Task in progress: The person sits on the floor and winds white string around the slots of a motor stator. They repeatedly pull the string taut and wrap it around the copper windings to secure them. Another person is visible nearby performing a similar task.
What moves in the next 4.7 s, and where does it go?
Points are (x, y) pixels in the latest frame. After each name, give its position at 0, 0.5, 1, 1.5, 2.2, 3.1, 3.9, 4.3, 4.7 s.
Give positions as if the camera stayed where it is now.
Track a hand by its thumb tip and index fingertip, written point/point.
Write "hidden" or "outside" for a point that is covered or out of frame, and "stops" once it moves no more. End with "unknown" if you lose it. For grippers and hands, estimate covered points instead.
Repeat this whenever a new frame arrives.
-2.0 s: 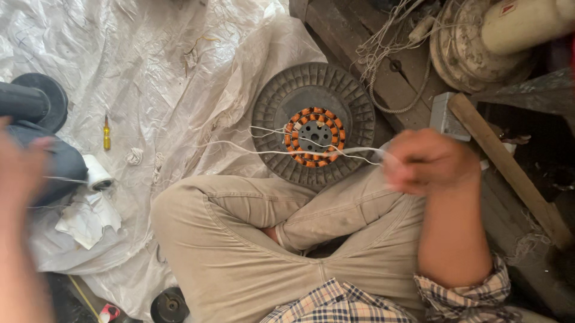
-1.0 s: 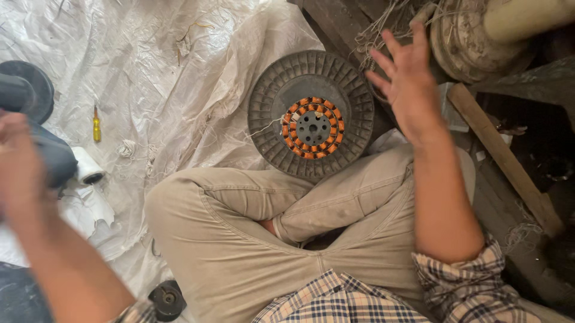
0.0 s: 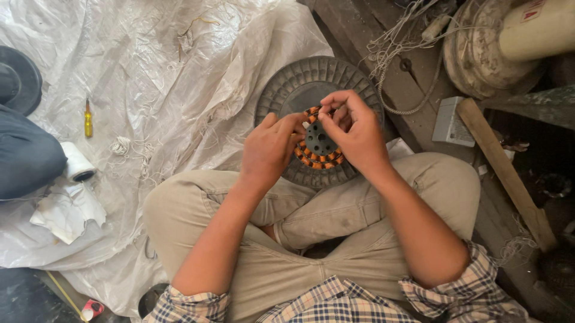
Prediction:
white string: (307, 123) (297, 127) (300, 130) (299, 131) (314, 110) (280, 113) (283, 130) (306, 114) (313, 135)
left hand: (301, 136)/(300, 118) (301, 136)/(297, 112) (296, 129)/(289, 115) (289, 128)/(291, 123) (214, 113)/(216, 131) (172, 102)/(184, 104) (233, 111)/(235, 118) (87, 97)/(81, 99) (283, 149)/(295, 144)
right hand: (319, 119)/(321, 105) (306, 134)/(306, 118) (302, 142)/(304, 130) (311, 132)/(308, 118) (468, 97)/(465, 75) (360, 116)/(359, 103) (336, 142)/(325, 118) (394, 115)/(388, 99) (337, 131)/(331, 119)

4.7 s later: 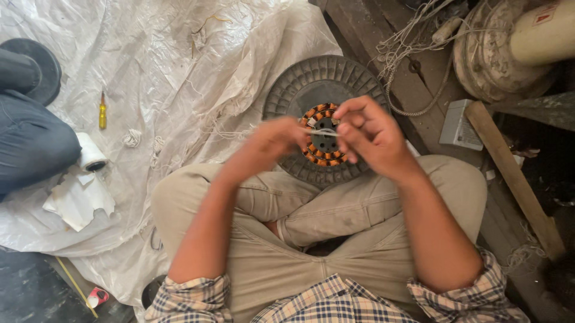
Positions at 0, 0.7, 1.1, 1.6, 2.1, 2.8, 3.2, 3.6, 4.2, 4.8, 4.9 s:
white string: (320, 132) (303, 128) (300, 120) (289, 159) (273, 117) (310, 118) (307, 119) (310, 120) (313, 118) (291, 104) (286, 103)
left hand: (290, 145)/(302, 141) (279, 121)/(281, 96) (103, 87)/(112, 88) (98, 94)/(112, 98) (139, 86)/(109, 89) (307, 124)/(311, 106) (305, 123)/(306, 107) (309, 122)/(305, 113) (313, 135)/(310, 115) (299, 111)/(302, 104) (295, 110)/(300, 103)
right hand: (344, 128)/(339, 117) (331, 135)/(322, 125) (370, 121)/(354, 127) (410, 221)/(396, 229) (333, 119)/(333, 113) (323, 124)/(324, 119) (313, 127)/(318, 125) (317, 129)/(321, 119) (321, 118)/(323, 113) (304, 133)/(312, 110) (302, 133)/(308, 116)

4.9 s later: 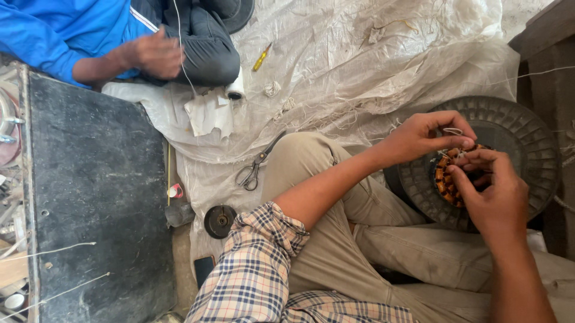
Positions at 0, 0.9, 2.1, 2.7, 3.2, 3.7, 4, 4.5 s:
white string: (456, 134) (443, 132) (480, 121) (459, 155) (435, 158) (485, 142) (461, 172) (461, 143)
left hand: (464, 144)/(470, 140) (422, 89)/(423, 87) (332, 44)/(328, 56) (432, 119)/(435, 124) (427, 107)/(431, 92) (292, 40)/(294, 43) (431, 148)/(446, 133) (307, 38)/(311, 49)
right hand: (452, 168)/(470, 157) (471, 190)/(467, 191) (560, 196)/(541, 197) (504, 184)/(493, 195) (497, 181)/(479, 188) outside (488, 190)/(477, 192) outside/(559, 209)

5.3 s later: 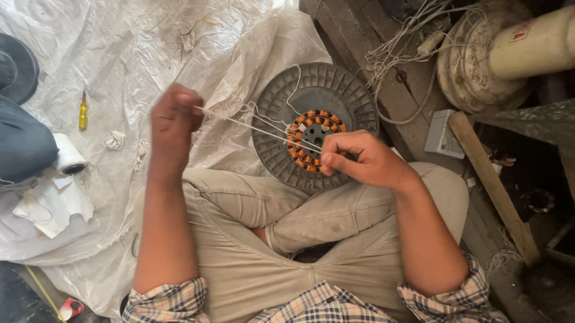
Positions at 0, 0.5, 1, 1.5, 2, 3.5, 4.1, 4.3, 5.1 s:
white string: (259, 130) (288, 121) (292, 77) (261, 121) (265, 130) (296, 130) (310, 127) (307, 125) (295, 128)
left hand: (179, 93)/(191, 109) (52, 99)/(56, 102) (240, 98)/(242, 87) (245, 128)/(236, 118) (125, 96)/(104, 86) (290, 122)/(285, 111) (301, 132)/(296, 123) (302, 129)/(296, 124) (283, 117)/(280, 91)
right hand: (328, 160)/(334, 170) (464, 140)/(446, 160) (395, 73)/(422, 48) (299, 139)/(303, 116) (297, 128)/(297, 124) (308, 136)/(313, 129) (318, 116)/(327, 109) (314, 127)/(321, 118) (306, 132)/(307, 122)

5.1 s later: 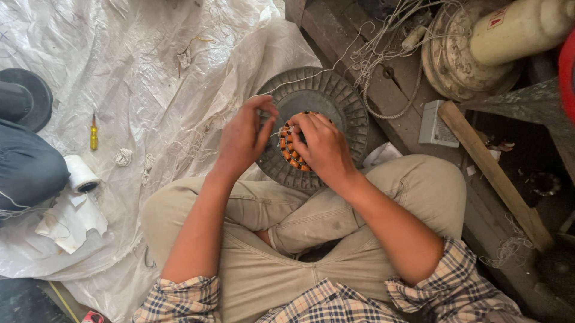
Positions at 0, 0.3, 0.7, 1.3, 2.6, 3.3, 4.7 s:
white string: (284, 131) (290, 129) (287, 127) (282, 133) (266, 145) (286, 131) (247, 136)
left hand: (273, 122)/(267, 97) (290, 136)/(286, 106) (284, 129)/(278, 108) (277, 142)/(269, 108) (112, 207)/(121, 179) (295, 150)/(296, 138) (202, 121)/(212, 118)
right hand: (295, 134)/(295, 124) (302, 122)/(304, 109) (291, 136)/(293, 128) (295, 140)/(299, 134) (306, 128)/(310, 92) (298, 142)/(288, 123) (290, 157)/(287, 143)

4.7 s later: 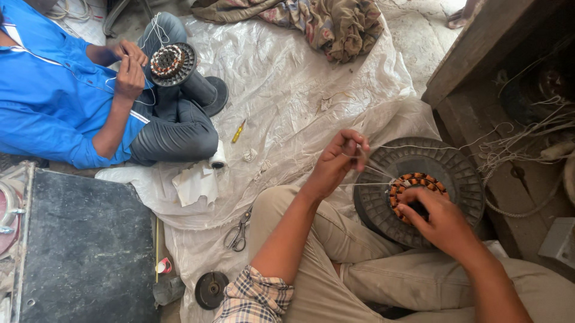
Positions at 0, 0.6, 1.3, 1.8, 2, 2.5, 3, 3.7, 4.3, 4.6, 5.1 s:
white string: (376, 172) (396, 175) (391, 185) (377, 173) (401, 172) (418, 154) (380, 180) (390, 186) (356, 177) (389, 176) (363, 180)
left hand: (353, 145)/(363, 146) (356, 144)/(361, 141) (384, 171)/(391, 166) (338, 137)/(333, 146) (314, 122)/(318, 138) (296, 139)/(297, 125) (298, 156)/(293, 139) (359, 164)/(357, 172) (411, 198)/(411, 190) (354, 153)/(348, 161) (291, 123)/(294, 134)
right hand: (401, 207)/(404, 195) (473, 228)/(448, 207) (409, 198)/(416, 189) (426, 212)/(422, 210) (522, 232)/(498, 243) outside/(568, 226) (460, 190)/(447, 187) (425, 217)/(425, 223) (417, 209)/(409, 211) (448, 209)/(436, 209) (410, 219)/(409, 214)

